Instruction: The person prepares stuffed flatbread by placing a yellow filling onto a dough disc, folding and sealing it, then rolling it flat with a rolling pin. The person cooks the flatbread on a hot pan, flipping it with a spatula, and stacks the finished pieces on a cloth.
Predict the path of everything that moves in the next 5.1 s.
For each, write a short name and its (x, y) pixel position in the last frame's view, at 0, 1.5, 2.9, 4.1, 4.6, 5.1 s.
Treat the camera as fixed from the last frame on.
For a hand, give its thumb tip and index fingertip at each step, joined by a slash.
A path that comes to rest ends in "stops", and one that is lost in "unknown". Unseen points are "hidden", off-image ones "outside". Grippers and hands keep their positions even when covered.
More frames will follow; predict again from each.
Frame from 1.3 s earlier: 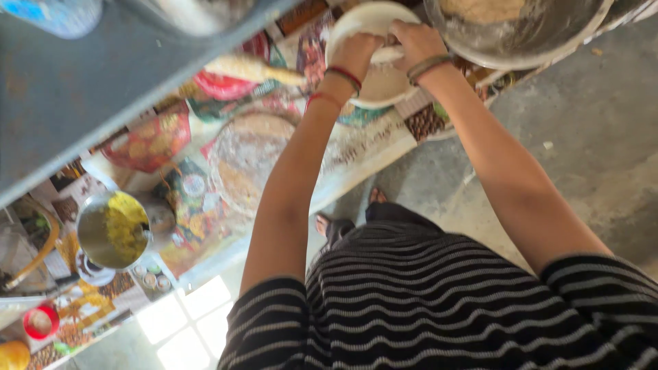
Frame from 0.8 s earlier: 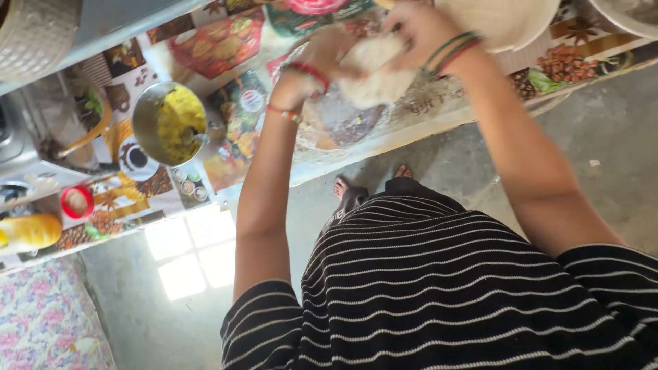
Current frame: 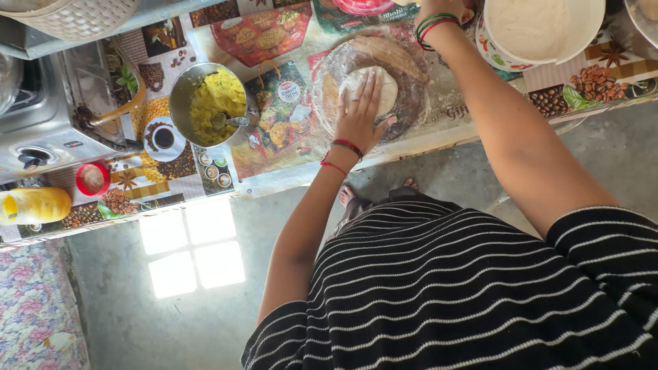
raw dough disc: (368, 91) (398, 122) stops
wooden rolling pin: hidden (388, 92) (388, 146) (399, 114) (387, 153) (391, 151)
left hand: (395, 115)/(377, 74) (324, 109)/(328, 94) (330, 125)/(343, 105) (340, 107)/(346, 88) (328, 127)/(346, 105) (335, 129)/(345, 113)

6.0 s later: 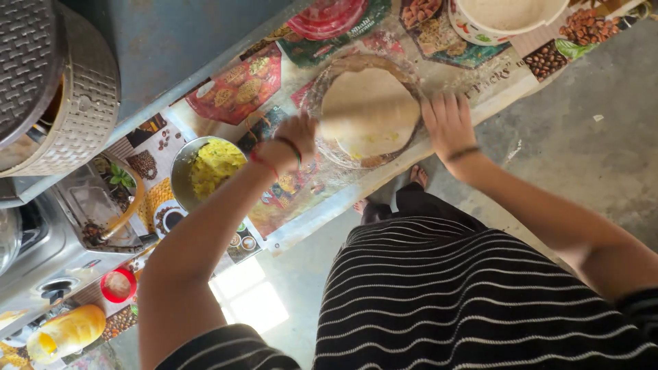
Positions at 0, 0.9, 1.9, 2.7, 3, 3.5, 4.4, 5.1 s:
raw dough disc: (368, 112) (368, 112) (368, 112) (368, 112) (368, 112) (368, 112) (349, 108) (329, 114)
wooden rolling pin: (367, 118) (358, 114) (371, 144) (349, 76) (364, 116) (372, 152) (417, 79) (357, 79)
left hand: (306, 135)/(309, 115) (299, 127)/(300, 109) (309, 141)/(317, 119) (294, 114)/(295, 92) (304, 155)/(311, 126) (317, 170)/(317, 144) (339, 83)/(329, 66) (304, 136)/(288, 125)
right hand: (426, 108)/(423, 83) (415, 116)/(417, 89) (433, 144)/(431, 119) (408, 67)/(404, 41) (430, 110)/(422, 85) (432, 137)/(424, 124) (480, 122)/(475, 111) (426, 89)/(418, 78)

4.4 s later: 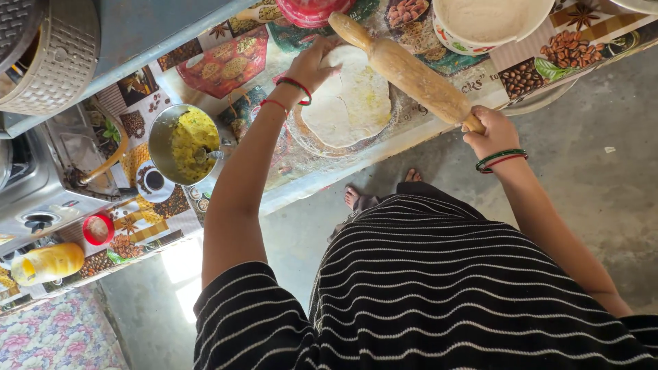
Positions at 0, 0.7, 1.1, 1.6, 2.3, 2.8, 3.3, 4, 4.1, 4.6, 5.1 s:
raw dough disc: (345, 98) (324, 100) (307, 99) (307, 99) (307, 99) (307, 99) (307, 99) (307, 99) (307, 99) (304, 104) (316, 102)
wooden rolling pin: (416, 80) (347, 73) (286, 81) (299, 75) (318, 132) (320, 133) (310, 124) (327, 141) (334, 115) (313, 5) (314, 3)
left hand: (339, 69)/(332, 50) (296, 118)/(282, 104) (259, 108)/(254, 98) (277, 105)/(271, 97) (297, 146)/(293, 130) (295, 157)/(295, 138) (290, 147)/(283, 130) (296, 155)/(293, 139) (283, 138)/(271, 116) (366, 106)/(347, 76) (362, 90)/(342, 61)
right hand: (468, 134)/(465, 123) (423, 93)/(418, 79) (357, 51)/(354, 48) (371, 51)/(364, 34) (397, 104)/(388, 81) (403, 104)/(395, 86) (383, 90)/(371, 74) (409, 102)/(400, 92) (406, 94)/(399, 82) (364, 14)/(364, 1) (348, 5)/outside

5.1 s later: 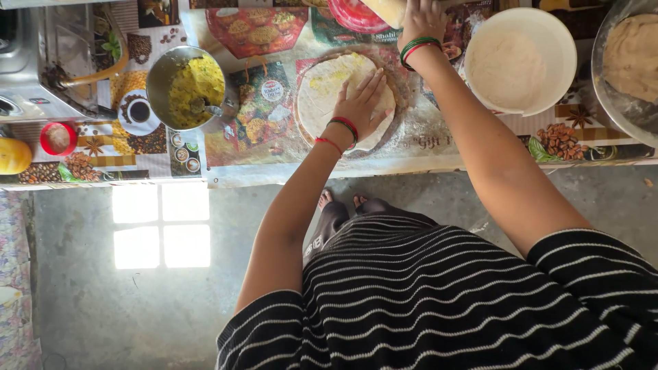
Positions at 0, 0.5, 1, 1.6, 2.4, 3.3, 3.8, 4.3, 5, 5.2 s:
raw dough disc: (342, 100) (345, 100) (348, 103) (387, 117) (391, 122) (356, 120) hidden hidden hidden hidden
wooden rolling pin: (386, 8) (437, 33) (437, 33) (437, 33) (437, 33) (437, 33) hidden hidden hidden hidden
left hand: (390, 109)/(382, 75) (388, 135)/(384, 98) (388, 168)/(384, 132) (385, 174)/(364, 139) (364, 138)/(345, 105) (312, 185)/(295, 162) (27, 289)/(4, 281) outside outside outside
right hand: (405, 26)/outside (407, 125)/(398, 90) (398, 161)/(390, 126) (396, 158)/(376, 131) (399, 118)/(374, 99) (340, 183)/(333, 171) (35, 281)/(22, 275) outside outside outside

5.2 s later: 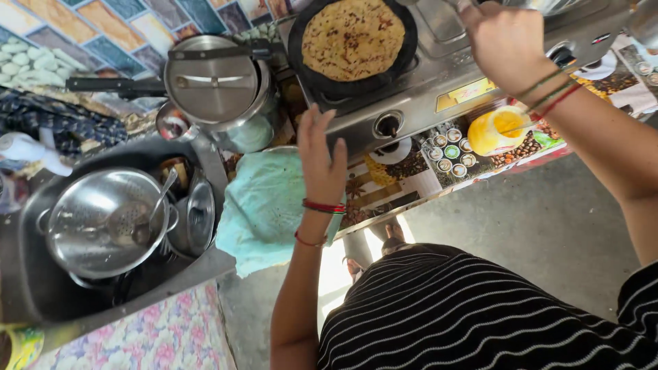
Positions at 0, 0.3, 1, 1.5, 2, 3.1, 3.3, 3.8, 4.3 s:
slotted metal spatula: (447, 4) (433, 9) (409, 38) (441, 8) (412, 11) outside (434, 5) (417, 41) (414, 45)
browned cooked flatbread: (353, 39) (353, 39) (348, 34) outside (364, 20) (358, 25) (352, 29) (345, 35) (346, 34)
left hand: (336, 141)/(327, 114) (355, 132)/(351, 104) (347, 135)/(343, 105) (317, 131)/(299, 96) (344, 126)/(340, 81) (357, 104)/(355, 62) (357, 106)/(355, 63) (357, 109)/(354, 68) (351, 109)/(348, 66)
right hand: (478, 31)/(467, 10) (479, 36)/(471, 18) (435, 45)/(429, 47) (467, 37)/(466, 31) (454, 26)/(453, 20) (472, 15)/(473, 10) (475, 19)/(474, 11) (464, 48)/(454, 37) (460, 64)/(445, 47)

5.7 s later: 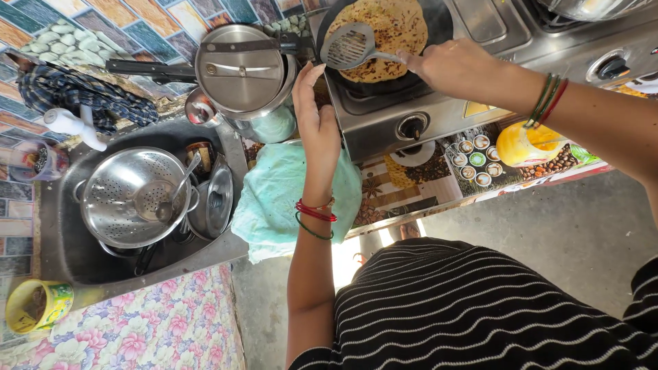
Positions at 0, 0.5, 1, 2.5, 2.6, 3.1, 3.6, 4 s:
slotted metal spatula: (376, 54) (394, 73) (416, 70) (488, 17) (481, 4) (469, 6) (452, 17) (427, 35)
left hand: (325, 112)/(322, 67) (334, 111)/(334, 65) (352, 102)/(353, 58) (339, 100)/(328, 59) (309, 88)/(274, 60) (199, 40)/(205, 32) (200, 41)/(207, 34) (198, 43)/(202, 35)
right hand: (422, 65)/(402, 46) (453, 110)/(424, 81) (479, 111)/(450, 79) (531, 38)/(539, 25) (525, 30)/(532, 18) (514, 26)/(515, 9) (497, 30)/(499, 18) (458, 46)/(456, 35)

